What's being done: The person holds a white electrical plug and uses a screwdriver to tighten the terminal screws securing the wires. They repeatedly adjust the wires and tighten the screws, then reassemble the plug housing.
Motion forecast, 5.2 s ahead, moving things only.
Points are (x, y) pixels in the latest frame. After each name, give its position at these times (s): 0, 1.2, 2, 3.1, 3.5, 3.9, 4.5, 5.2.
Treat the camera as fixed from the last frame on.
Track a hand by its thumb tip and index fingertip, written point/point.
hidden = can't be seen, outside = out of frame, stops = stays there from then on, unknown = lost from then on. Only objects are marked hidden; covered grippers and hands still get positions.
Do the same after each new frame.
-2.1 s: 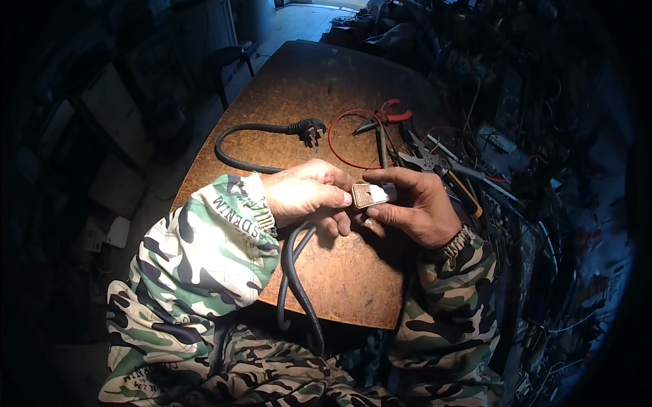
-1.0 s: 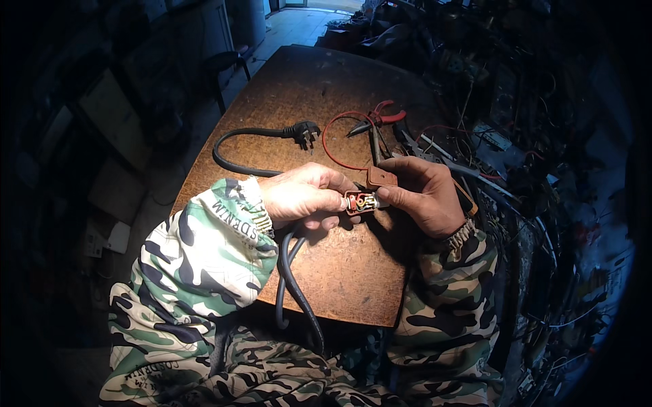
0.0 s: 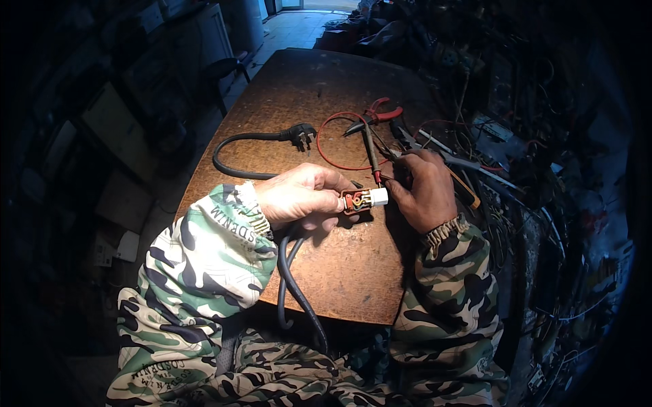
black power cord with brown and white connector: (362, 199) (358, 177) (350, 180) (347, 195) (347, 202) (348, 201) (350, 209) (353, 206)
left hand: (343, 202)/(356, 194) (345, 178)/(350, 174) (340, 181)/(345, 178) (351, 211)/(364, 190) (342, 211)/(365, 192) (333, 213)/(357, 200) (349, 208)/(360, 189) (342, 210)/(348, 194)
right hand: (395, 182)/(402, 165) (367, 181)/(366, 165) (359, 186)/(358, 168) (360, 208)/(359, 200) (359, 213)/(361, 206) (360, 212)/(354, 198) (357, 199)/(361, 199) (359, 215)/(359, 201)

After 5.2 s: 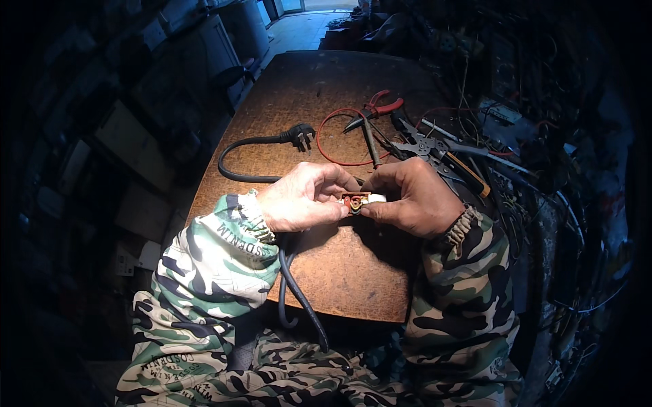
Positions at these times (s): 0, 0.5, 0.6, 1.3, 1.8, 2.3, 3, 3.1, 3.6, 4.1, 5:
black power cord with brown and white connector: (360, 202) (360, 203) (360, 203) (360, 198) (359, 196) (360, 194) (355, 192) (355, 192) (361, 188) stops
right hand: (365, 212)/(366, 197) (370, 207)/(365, 198) (369, 207)/(364, 197) (374, 203)/(370, 196) (374, 199)/(372, 192) (375, 198)/(371, 187) (372, 193)/(365, 188) (372, 194)/(365, 186) (365, 195)/(362, 181) (364, 195)/(363, 184) (364, 197)/(363, 186)

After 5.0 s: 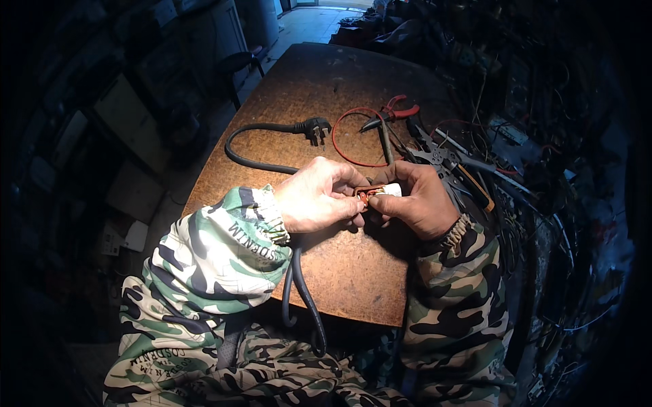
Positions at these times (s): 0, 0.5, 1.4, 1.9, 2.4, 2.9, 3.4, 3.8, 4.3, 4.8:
black power cord with brown and white connector: (374, 193) (376, 196) (362, 196) (366, 192) (370, 192) (376, 187) (376, 189) (372, 189) (372, 188) (388, 183)
left hand: (363, 204)/(366, 194) (362, 206)/(367, 197) (352, 202)/(358, 187) (351, 204)/(359, 185) (355, 205)/(361, 192) (353, 201)/(355, 199) (350, 202)/(358, 202) (358, 197)/(354, 202) (356, 196)/(351, 201) (352, 197)/(349, 208)
right hand: (374, 199)/(373, 188) (374, 204)/(377, 193) (377, 183)/(369, 188) (382, 176)/(371, 182) (388, 171)/(375, 176) (390, 169)/(381, 173) (386, 176)/(379, 175) (377, 181)/(374, 177) (381, 178)/(376, 175) (381, 197)/(377, 170)

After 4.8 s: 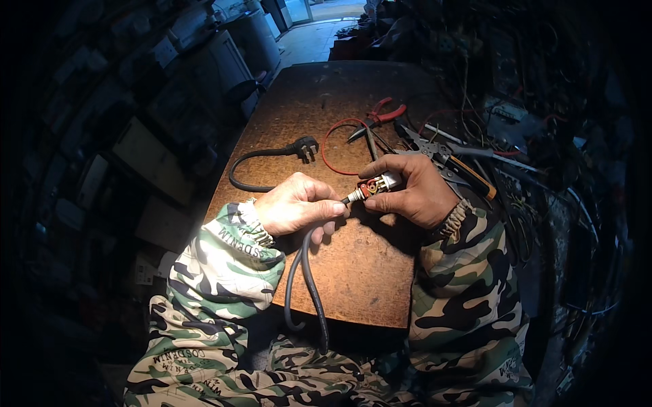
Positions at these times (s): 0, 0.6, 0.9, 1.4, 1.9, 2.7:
black power cord with brown and white connector: (373, 187) (368, 192) (361, 195) (356, 185) stops
left hand: (339, 207)/(341, 217) (337, 213)/(337, 220) (348, 207)/(349, 195) (335, 187)/(353, 182) (336, 191)/(354, 183) (343, 192)/(353, 183)
right hand: (366, 203)/(361, 177) (360, 208)/(353, 184) (354, 212)/(352, 183) (358, 208)/(354, 163) (362, 188)/(352, 170) (365, 181)/(355, 166)

